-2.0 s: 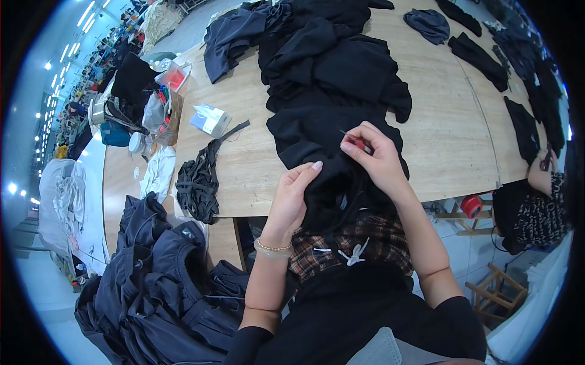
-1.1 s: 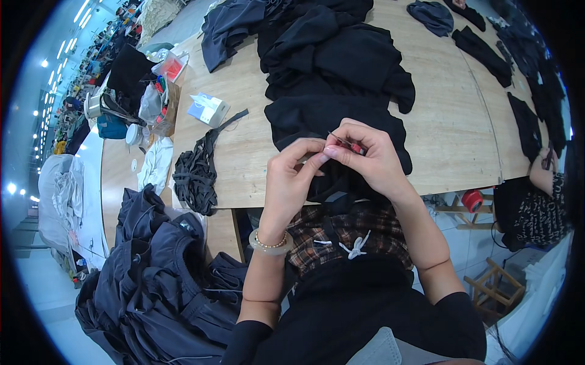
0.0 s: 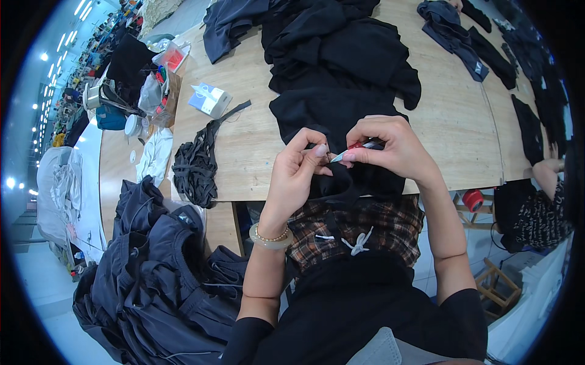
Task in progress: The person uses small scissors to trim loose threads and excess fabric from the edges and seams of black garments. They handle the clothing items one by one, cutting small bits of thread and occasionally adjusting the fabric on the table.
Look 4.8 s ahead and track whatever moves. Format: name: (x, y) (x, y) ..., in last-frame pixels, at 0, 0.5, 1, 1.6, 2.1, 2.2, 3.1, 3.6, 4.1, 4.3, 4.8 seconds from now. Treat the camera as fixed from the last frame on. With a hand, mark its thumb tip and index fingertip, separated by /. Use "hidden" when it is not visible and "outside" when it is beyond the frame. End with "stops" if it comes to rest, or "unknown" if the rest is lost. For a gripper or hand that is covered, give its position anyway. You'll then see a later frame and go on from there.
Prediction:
small red-handled thread snips: (353, 150) (352, 151) (353, 151) (352, 153) (351, 154) (352, 156) (375, 134) (380, 132) (365, 155) (364, 157) (392, 139)
left hand: (323, 142)/(327, 148) (324, 145)/(328, 146) (326, 144)/(330, 150) (327, 146)/(330, 150) (327, 145)/(331, 150) (325, 143)/(329, 149) (336, 156)/(338, 147) (329, 144)/(331, 144) (335, 144)/(337, 144) (335, 144)/(336, 145) (320, 135)/(324, 138)
right hand: (348, 157)/(354, 147) (349, 162)/(355, 148) (348, 162)/(356, 148) (344, 163)/(352, 153) (344, 161)/(351, 156) (345, 162)/(351, 155) (365, 140)/(361, 142) (374, 135)/(375, 137) (360, 163)/(369, 151) (355, 166)/(365, 154) (364, 157)/(379, 151)

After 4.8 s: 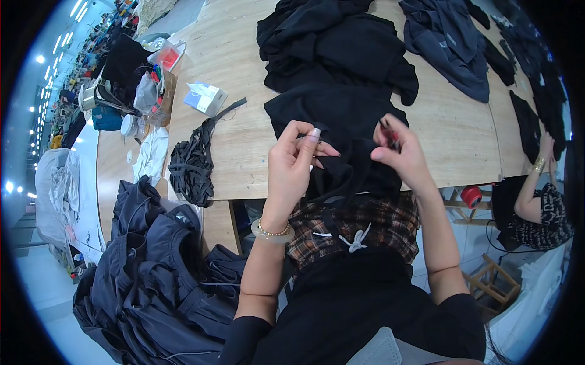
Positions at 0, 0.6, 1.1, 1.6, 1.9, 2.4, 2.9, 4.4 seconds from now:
small red-handled thread snips: (388, 135) (374, 142) (430, 160) (453, 132) (516, 50) (472, 71) (551, 163) (415, 130)
black garment with gray logo patch: (340, 133) (336, 133) (336, 155) (341, 155) (342, 97) (338, 135) (342, 185) (344, 161)
left hand: (315, 132)/(319, 135) (342, 185)/(333, 175) (306, 226)/(305, 228) (232, 189)/(245, 178) (191, 126)/(194, 100) (177, 122)/(200, 102) (139, 198)/(149, 163) (351, 139)/(348, 133)
right hand: (360, 154)/(375, 148) (352, 153)/(346, 142) (415, 158)/(416, 158) (442, 131)/(440, 131) (499, 50)/(492, 32) (458, 89)/(464, 70) (525, 158)/(532, 142) (401, 138)/(403, 134)

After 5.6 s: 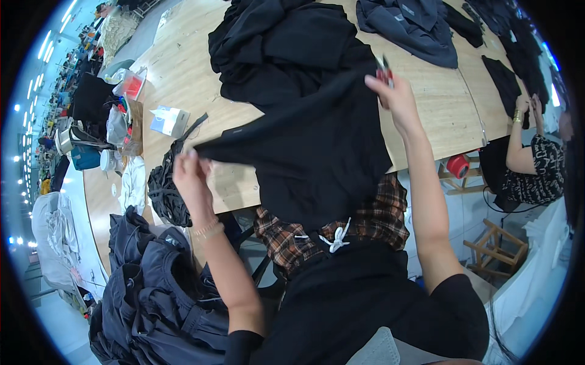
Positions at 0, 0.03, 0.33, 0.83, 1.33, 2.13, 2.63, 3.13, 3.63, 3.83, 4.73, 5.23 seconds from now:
small red-handled thread snips: (386, 74) (385, 64) (386, 81) (380, 120) (371, 123) (375, 150) (353, 174) (353, 174) (371, 153) (411, 135) (390, 141) (387, 144)
black garment with gray logo patch: (315, 151) (313, 143) (301, 127) (300, 136) (301, 145) (299, 146) (299, 146) (299, 144) (298, 142) (305, 137) (301, 140) (299, 141)
left hand: (202, 157)/(201, 157) (191, 144)/(189, 140) (211, 151)/(204, 145) (233, 183)/(234, 184) (288, 160)/(288, 155) (332, 167)/(331, 167) (334, 167)/(331, 169) (334, 168)/(331, 169) (306, 128)/(296, 112) (276, 120)/(263, 104) (365, 166)/(363, 153) (366, 156)/(362, 154)
right hand: (365, 90)/(370, 92) (365, 76)/(367, 78) (373, 86)/(372, 85) (366, 127)/(368, 127) (360, 128)/(361, 129) (371, 154)/(380, 152) (348, 179)/(360, 174) (347, 178)/(359, 174) (370, 156)/(374, 156) (394, 140)/(397, 137) (380, 141)/(378, 145) (379, 142)/(379, 148)

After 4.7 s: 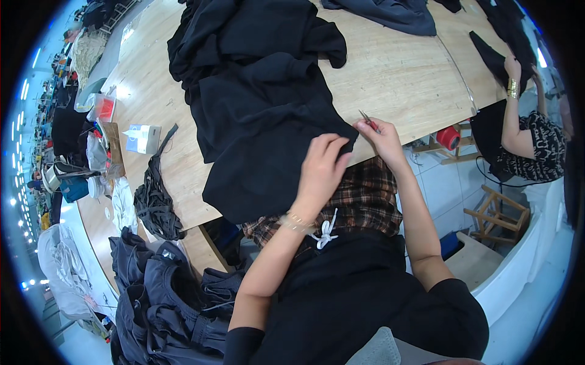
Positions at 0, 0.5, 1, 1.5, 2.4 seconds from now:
small red-handled thread snips: (370, 122) (367, 126) (365, 144) (358, 142) (356, 141)
left hand: (344, 154)/(340, 141) (345, 141)/(341, 141) (331, 131)/(332, 138) stops
right hand: (359, 123)/(357, 127) (358, 124)/(359, 130) (359, 144)/(370, 144) (352, 146)/(363, 143) (347, 146)/(358, 141)

